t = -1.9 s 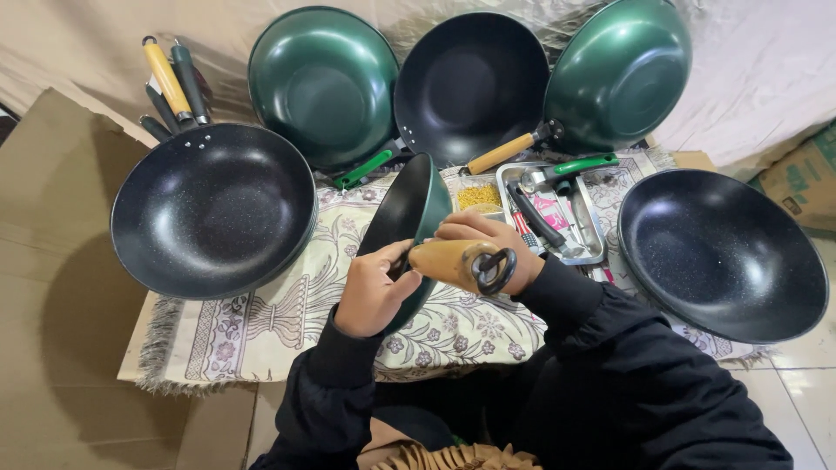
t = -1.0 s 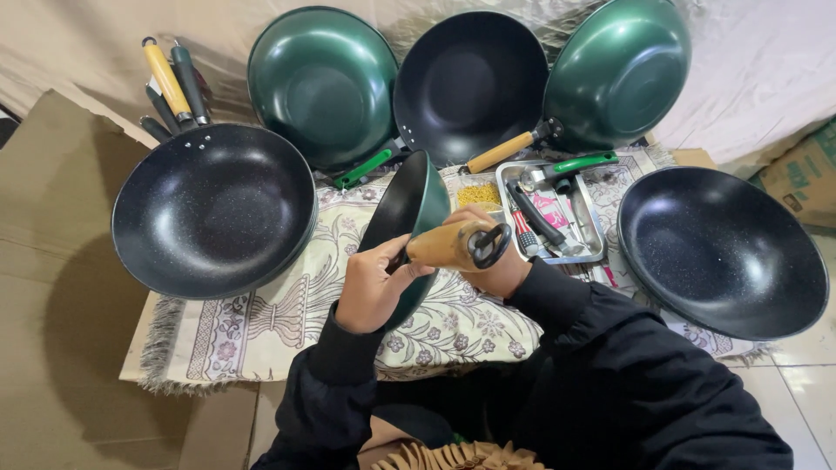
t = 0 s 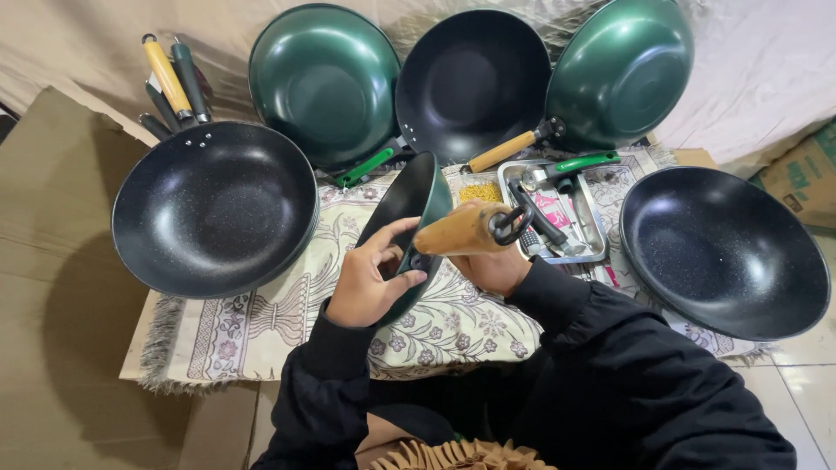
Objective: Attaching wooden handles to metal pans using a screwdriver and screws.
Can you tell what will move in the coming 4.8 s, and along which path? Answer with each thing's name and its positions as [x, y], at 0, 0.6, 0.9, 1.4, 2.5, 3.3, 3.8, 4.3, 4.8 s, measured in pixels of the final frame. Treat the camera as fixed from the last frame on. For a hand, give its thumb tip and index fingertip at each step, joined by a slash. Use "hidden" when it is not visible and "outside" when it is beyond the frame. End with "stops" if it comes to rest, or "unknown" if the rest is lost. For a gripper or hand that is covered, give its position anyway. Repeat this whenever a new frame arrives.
left hand: [426, 277]/[422, 222] [420, 275]/[410, 220] [420, 276]/[408, 220] [419, 275]/[406, 222] [420, 272]/[408, 224] [435, 271]/[415, 243] [418, 250]/[411, 261] [411, 243]/[407, 254] [408, 242]/[404, 251]
right hand: [441, 242]/[444, 227] [448, 239]/[450, 224] [444, 242]/[448, 226] [438, 247]/[449, 226] [443, 238]/[442, 222] [441, 233]/[425, 230] [454, 206]/[444, 188] [482, 228]/[478, 227] [483, 237]/[480, 236]

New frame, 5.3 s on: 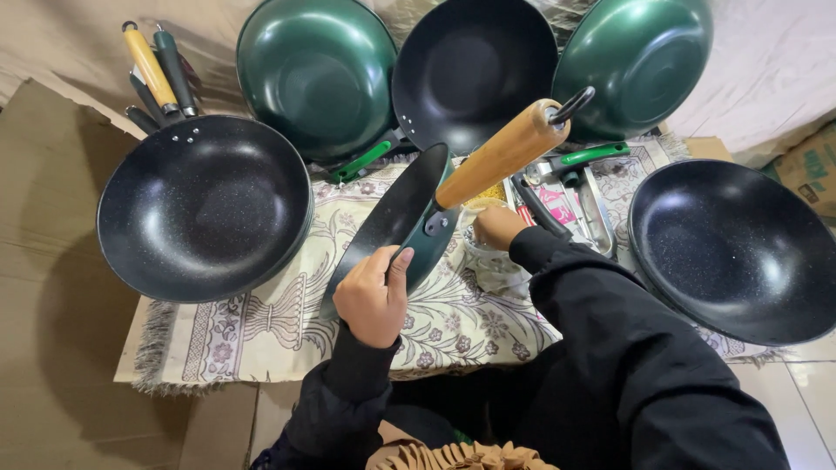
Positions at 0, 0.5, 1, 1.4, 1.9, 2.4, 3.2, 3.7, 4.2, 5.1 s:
green wok with black interior and wooden handle: [395, 234] [393, 235] [398, 238] [394, 251] [391, 254] [393, 254] [390, 251] [394, 244] stops
left hand: [409, 247]/[405, 259] [411, 247]/[405, 255] [408, 255]/[403, 264] [410, 264]/[403, 275] [408, 267]/[402, 276] [407, 267]/[401, 278] [403, 267]/[400, 277] [405, 259]/[399, 269] [418, 255]/[418, 235] [416, 255]/[422, 239]
right hand: [479, 237]/[480, 239] [483, 231]/[479, 228] [479, 151]/[477, 144] [432, 223]/[419, 227] [425, 245]/[418, 252] [427, 240]/[421, 250] [440, 217]/[394, 225] [433, 243]/[411, 230] [442, 235]/[418, 216] [458, 205]/[439, 152]

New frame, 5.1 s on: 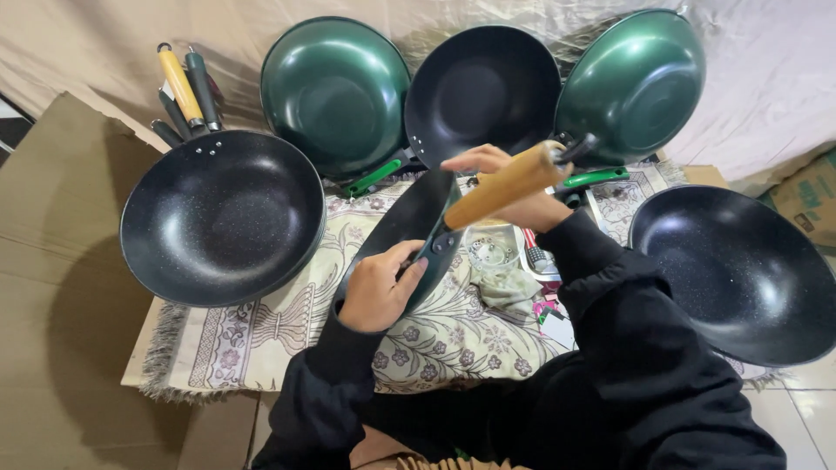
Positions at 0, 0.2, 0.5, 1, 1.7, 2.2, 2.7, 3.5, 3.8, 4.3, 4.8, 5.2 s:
right hand: [462, 217]/[445, 166] [487, 181]/[483, 155] [485, 225]/[479, 219] [477, 244]/[476, 238] [472, 214]/[476, 200] [471, 219]/[474, 209] [437, 251]/[442, 249] [440, 249]/[444, 242] [443, 249]/[450, 238] [444, 249]/[445, 243] [443, 252]/[446, 241] [445, 253]/[453, 246]

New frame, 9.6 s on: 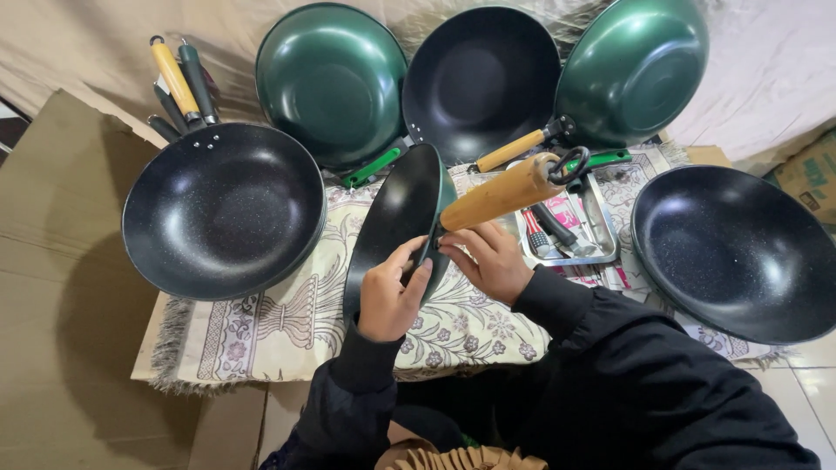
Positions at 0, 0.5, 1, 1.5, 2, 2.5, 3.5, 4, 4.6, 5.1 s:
green wok with black interior and wooden handle: [398, 232] [399, 232] [399, 233] [400, 232] [399, 233] [402, 233] [400, 234] [399, 235] [409, 244] [423, 265]
left hand: [428, 261]/[430, 242] [427, 262]/[430, 243] [428, 260]/[429, 241] [430, 263]/[432, 242] [433, 260]/[433, 239] [433, 263]/[435, 244] [433, 260]/[436, 246] [439, 255]/[442, 245] [478, 251]/[469, 238] [506, 254]/[497, 235]
right hand: [444, 246]/[443, 238] [452, 243]/[438, 244] [444, 246]/[443, 237] [444, 240]/[442, 242] [444, 247]/[443, 237] [450, 244]/[442, 238] [446, 244]/[448, 238] [450, 240]/[457, 239] [459, 220]/[482, 215] [492, 218]/[502, 210]

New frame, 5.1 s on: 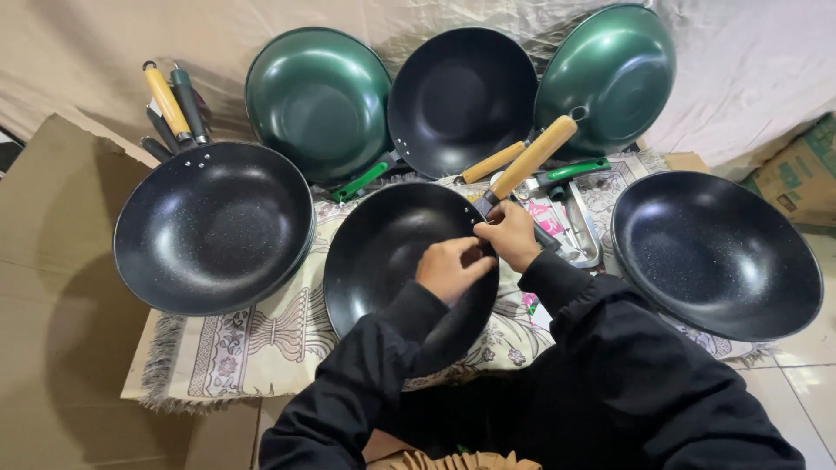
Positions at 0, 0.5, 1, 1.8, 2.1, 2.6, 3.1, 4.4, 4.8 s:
green wok with black interior and wooden handle: [410, 278] [411, 298] [407, 304] [405, 298] [405, 301] [401, 302] [401, 305] [402, 301] [416, 294]
small clear round plastic cup: hidden hidden hidden [478, 225] [478, 225] [484, 231] [483, 189] [420, 189] [420, 189]
left hand: [490, 265]/[481, 247] [378, 230]/[372, 202] [354, 241]/[351, 232] [335, 249]/[339, 234] [334, 251]/[338, 238] [382, 238]/[371, 212] [376, 223]/[371, 215] stops
right hand: [477, 231]/[487, 223] [464, 232]/[464, 214] [452, 232]/[451, 216] [473, 256]/[469, 235] [495, 225]/[496, 214] [508, 230]/[508, 219] [511, 176]/[512, 178] [480, 270]/[478, 241] [487, 254]/[487, 229]

